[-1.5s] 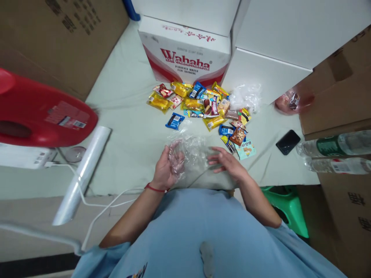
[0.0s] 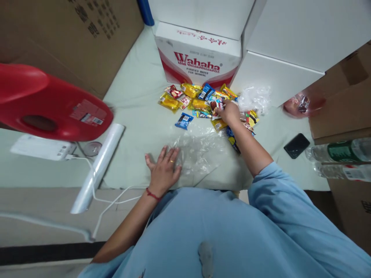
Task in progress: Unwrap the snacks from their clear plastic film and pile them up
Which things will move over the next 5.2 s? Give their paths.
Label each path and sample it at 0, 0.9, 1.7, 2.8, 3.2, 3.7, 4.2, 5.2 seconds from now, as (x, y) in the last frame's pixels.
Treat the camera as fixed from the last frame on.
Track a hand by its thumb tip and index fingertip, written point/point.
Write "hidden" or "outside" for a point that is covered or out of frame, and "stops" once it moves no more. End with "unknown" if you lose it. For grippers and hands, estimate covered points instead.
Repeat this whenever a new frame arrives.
clear plastic film sheet: (198, 151) (199, 157) (190, 151) (197, 150) (192, 146) (200, 152) (204, 155) (197, 154)
white and brown chocolate pie packet: (217, 107) (197, 151) (197, 151) (198, 150) (196, 149) (200, 154) (199, 157) (196, 156)
left hand: (180, 164)/(181, 148) (170, 174)/(179, 166) (163, 141)/(166, 136) (189, 156)/(192, 148) (189, 152)/(190, 147) (197, 153)/(199, 146) (195, 159)/(197, 157) (189, 158)/(196, 152)
right hand: (218, 108)/(223, 103) (218, 183)/(212, 178) (212, 150)/(203, 147) (195, 133)/(195, 136) (202, 142)/(197, 139) (198, 140)/(197, 137) (192, 145)/(192, 140) (188, 142)/(186, 143)

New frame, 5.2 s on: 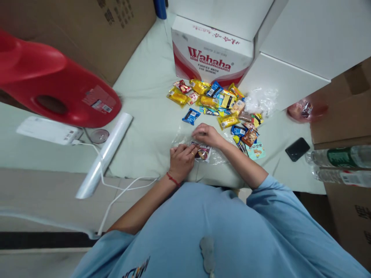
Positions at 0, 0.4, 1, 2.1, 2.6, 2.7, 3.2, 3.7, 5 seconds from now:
clear plastic film sheet: (202, 150) (201, 147) (206, 154) (201, 153) (203, 152) (204, 151) (210, 152) (210, 153) (212, 145)
white and brown chocolate pie packet: (202, 151) (197, 151) (204, 153) (202, 151) (203, 150) (202, 150) (203, 149) (203, 149) (212, 146)
left hand: (195, 152)/(201, 147) (177, 149)/(176, 147) (197, 158)/(205, 152) (198, 158)/(205, 153) (191, 156)/(196, 151) (186, 150)/(184, 141) (194, 155)/(196, 153) (200, 158)/(205, 155) (199, 152)/(196, 142)
right hand: (195, 137)/(193, 138) (196, 156)/(190, 157) (214, 142)/(208, 139) (214, 152)/(210, 148) (201, 161)/(193, 156) (201, 161)/(192, 155) (199, 161)/(191, 158) (220, 161)/(223, 155) (217, 137)/(213, 139)

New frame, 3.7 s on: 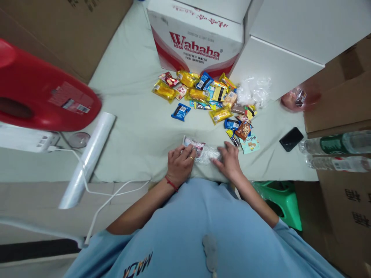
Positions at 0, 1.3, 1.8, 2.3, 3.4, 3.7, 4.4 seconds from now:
clear plastic film sheet: (202, 151) (202, 144) (307, 107) (298, 97) (304, 101) stops
white and brown chocolate pie packet: (194, 147) (202, 144) (307, 107) (298, 97) (304, 101) stops
clear plastic film sheet: hidden hidden hidden hidden (207, 130) (214, 134) (222, 134)
left hand: (193, 156)/(198, 152) (190, 150)/(188, 140) (205, 147)/(208, 142) (186, 154)/(190, 149) (206, 135)/(203, 140) (215, 141)/(211, 144) (204, 127)/(202, 132)
right hand: (214, 157)/(217, 150) (208, 133)/(205, 135) (314, 111)/(310, 107) (303, 95)/(302, 101) (214, 140)/(216, 141) (219, 138)/(218, 140) (222, 145)/(222, 146)

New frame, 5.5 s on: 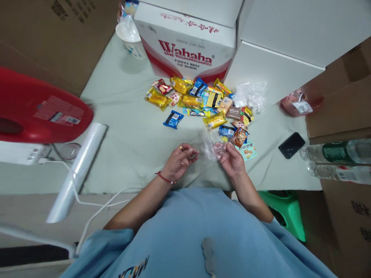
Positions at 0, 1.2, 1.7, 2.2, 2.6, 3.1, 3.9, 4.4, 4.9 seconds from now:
clear plastic film sheet: (302, 107) (302, 107) (302, 107) (302, 107) (302, 107) (302, 107) (302, 98) (302, 94) (302, 90)
white and brown chocolate pie packet: (302, 107) (302, 107) (302, 107) (302, 107) (302, 107) (302, 107) (302, 98) (302, 94) (302, 90)
clear plastic film sheet: (210, 146) (197, 149) (188, 150) (179, 154) (185, 168) (173, 161) (180, 148) stops
translucent red bowl: (300, 103) (300, 103) (300, 103) (300, 103) (300, 103) (300, 103) (299, 99) (299, 96) (299, 91)
left hand: (194, 149)/(190, 150) (194, 156)/(193, 156) (161, 149)/(156, 149) (153, 155)/(161, 155) (184, 162)/(184, 162) (151, 158)/(141, 152) (164, 165)/(166, 159) (169, 158)/(170, 150) (156, 158)/(156, 147)
right hand: (227, 144)/(226, 149) (203, 148)/(205, 146) (223, 145)/(223, 146) (181, 183)/(177, 185) (193, 150)/(201, 134) (213, 141)/(216, 136) (285, 108)/(303, 104) unknown

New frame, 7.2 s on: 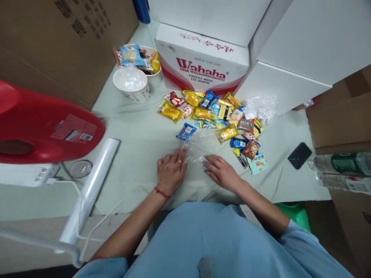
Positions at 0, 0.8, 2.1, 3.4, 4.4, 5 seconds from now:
clear plastic film sheet: (202, 153) (204, 164) (203, 169) (196, 170) (189, 159) (196, 159)
blue cookie packet: (186, 132) (186, 132) (184, 134) (193, 172) stops
yellow snack packet with black stripe: (224, 110) (224, 110) (186, 131) (203, 171) (198, 168) (203, 169)
left hand: (185, 160)/(185, 148) (184, 168)/(182, 151) (180, 178)/(180, 161) (167, 206)/(180, 197) (165, 171)/(167, 162) (190, 176)/(198, 168)
right hand: (208, 172)/(203, 166) (222, 187)/(214, 180) (192, 134)/(182, 129) (221, 198)/(217, 199) (200, 171)/(193, 168) (201, 146)/(201, 145)

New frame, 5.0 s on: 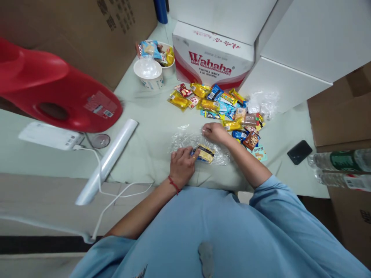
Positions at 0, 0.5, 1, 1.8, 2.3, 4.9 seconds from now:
clear plastic film sheet: (198, 145) (191, 147) (191, 151) (206, 155) (192, 154) (233, 166)
blue cookie packet: (196, 154) (194, 153) (192, 154) (192, 151) (188, 155) (235, 169)
yellow snack packet with black stripe: (205, 154) (200, 153) (199, 154) (205, 153) (205, 147) (232, 160)
white paper cup with blue print: (149, 73) (149, 73) (149, 73) (149, 73) (149, 73) (205, 97)
left hand: (192, 157)/(200, 152) (188, 158)/(194, 155) (188, 146)/(179, 139) (200, 166)/(208, 160) (193, 175)/(202, 170) (219, 99)/(217, 107)
right hand: (204, 133)/(204, 132) (203, 164)/(192, 158) (199, 165)/(189, 160) (219, 160)/(217, 161) (188, 149)/(189, 148) (245, 166)/(241, 163)

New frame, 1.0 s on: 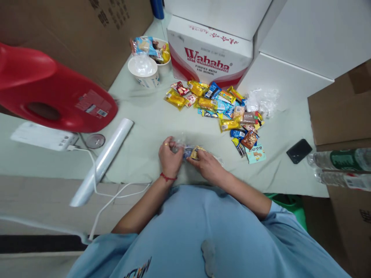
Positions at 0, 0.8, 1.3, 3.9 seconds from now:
clear plastic film sheet: (188, 150) (204, 155) (189, 153) (231, 165)
blue cookie packet: (189, 153) (189, 150) (184, 154) (232, 168)
yellow snack packet with black stripe: (197, 153) (202, 152) (202, 147) (230, 159)
white paper cup with blue print: (144, 71) (144, 71) (144, 71) (202, 95)
left hand: (184, 145)/(175, 138) (197, 166)/(205, 159) (189, 175)/(199, 170) (216, 96)/(214, 105)
right hand: (196, 164)/(186, 159) (216, 160)/(215, 160) (184, 148)/(186, 147) (243, 166)/(238, 162)

